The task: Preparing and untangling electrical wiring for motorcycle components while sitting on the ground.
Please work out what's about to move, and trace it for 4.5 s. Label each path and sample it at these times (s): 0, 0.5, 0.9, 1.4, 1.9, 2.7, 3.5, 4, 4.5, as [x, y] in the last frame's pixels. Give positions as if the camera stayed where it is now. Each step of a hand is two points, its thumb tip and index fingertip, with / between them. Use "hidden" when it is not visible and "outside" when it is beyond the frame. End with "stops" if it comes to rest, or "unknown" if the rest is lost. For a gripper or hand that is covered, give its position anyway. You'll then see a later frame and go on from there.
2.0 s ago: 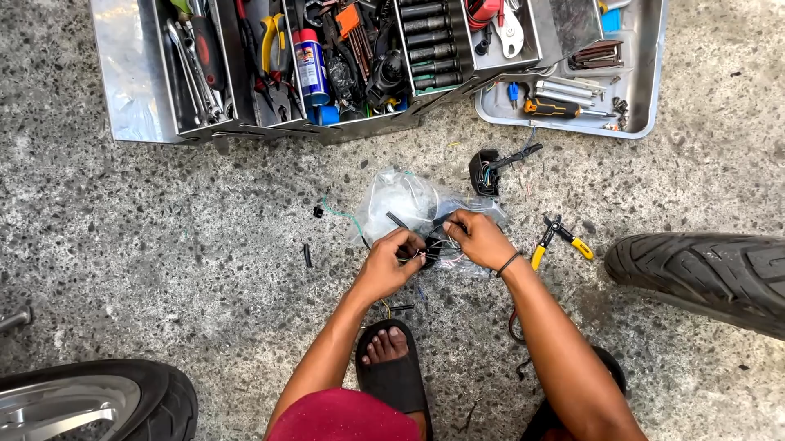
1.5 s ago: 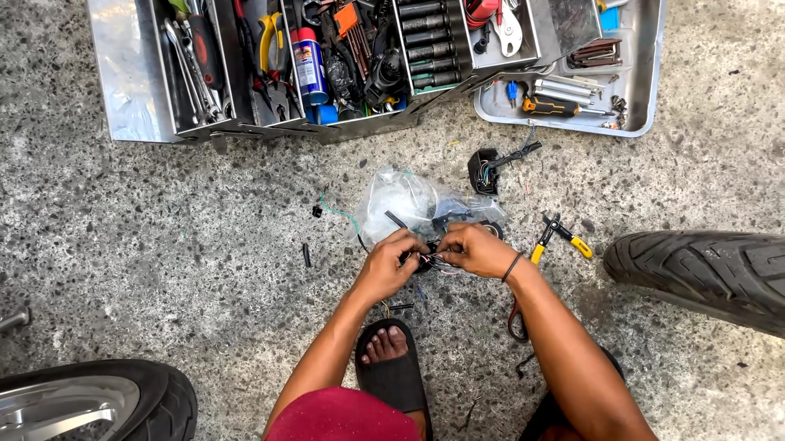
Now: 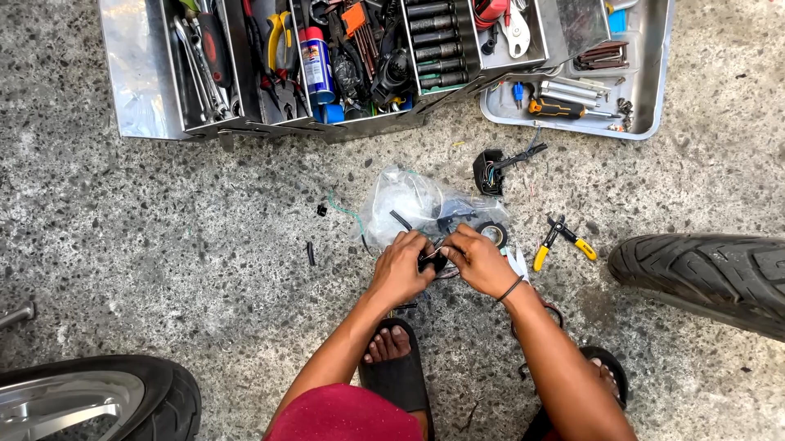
left hand: [429, 271]/[427, 259] [431, 265]/[435, 244] [446, 247]/[443, 236] [441, 247]/[440, 244] [433, 249]/[434, 250] stops
right hand: [444, 251]/[442, 252] [474, 234]/[450, 221] [462, 235]/[446, 226] [451, 242]/[443, 232] [445, 242]/[440, 233] [447, 243]/[441, 236] stops

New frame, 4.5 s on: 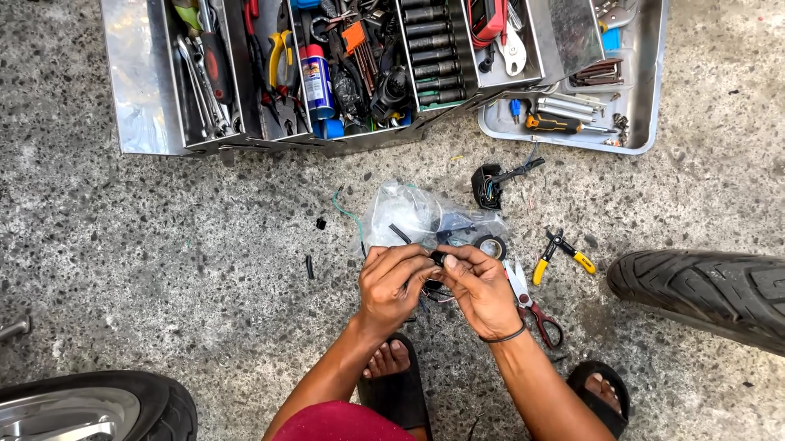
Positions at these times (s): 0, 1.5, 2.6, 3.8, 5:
black motorcycle switch with wiring harness: [435, 279] [435, 278] [437, 254] [433, 281] [439, 289]
left hand: [434, 267]/[432, 267] [425, 263]/[429, 259] [436, 250]/[440, 250] [429, 289]/[432, 285] [441, 291]/[443, 285]
right hand: [449, 260]/[442, 248] [448, 255]/[442, 244] [451, 241]/[449, 239] [449, 282]/[448, 280] [448, 292]/[448, 289]

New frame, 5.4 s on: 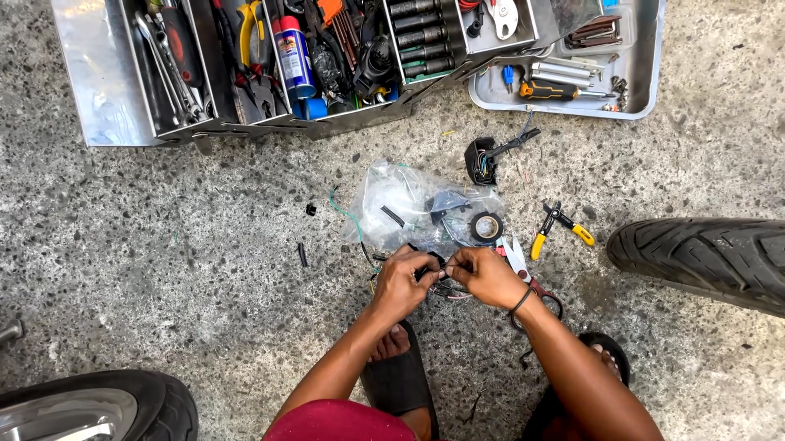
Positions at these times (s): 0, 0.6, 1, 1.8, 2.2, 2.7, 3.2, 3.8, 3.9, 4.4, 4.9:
black motorcycle switch with wiring harness: [437, 273] [439, 255] [439, 242] [434, 244] [433, 248] [428, 242] [430, 242] [433, 248] [433, 249] [433, 254] [434, 246]
left hand: [438, 275]/[437, 272] [437, 253]/[433, 254] [436, 244]/[436, 242] [438, 260]/[443, 244] [443, 264]/[437, 250] [438, 253]/[436, 253] [424, 253]/[438, 245] [435, 252]/[437, 233] [435, 253]/[433, 237] [441, 263]/[442, 255] [437, 251]/[438, 250]
right hand: [447, 271]/[448, 272] [450, 255]/[444, 252] [450, 242]/[448, 238] [452, 247]/[449, 243] [449, 253]/[445, 250] stops

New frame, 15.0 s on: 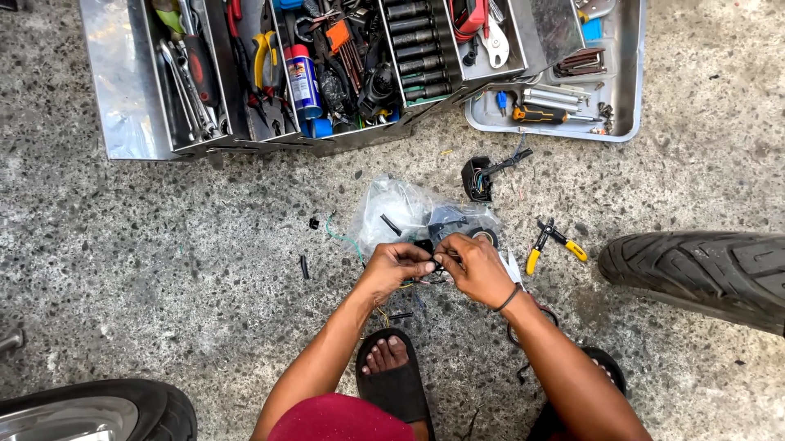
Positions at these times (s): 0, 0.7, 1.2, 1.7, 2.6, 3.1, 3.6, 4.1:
black motorcycle switch with wiring harness: [429, 258] [419, 244] [418, 248] [417, 244] [422, 245] [421, 247] [422, 242] [413, 239]
left hand: [435, 267]/[430, 255] [420, 238]/[424, 238] [423, 236]/[418, 234] [415, 236]/[415, 235] [424, 261]/[420, 235] [406, 250]/[417, 245] [420, 248]/[420, 244] [421, 242]/[406, 231]
right hand: [440, 256]/[439, 254] [426, 240]/[433, 234] [424, 237]/[426, 238] [472, 236]/[467, 243] [442, 232]/[444, 241] [435, 234]/[437, 234] [436, 229]/[441, 240] [428, 228]/[426, 232]

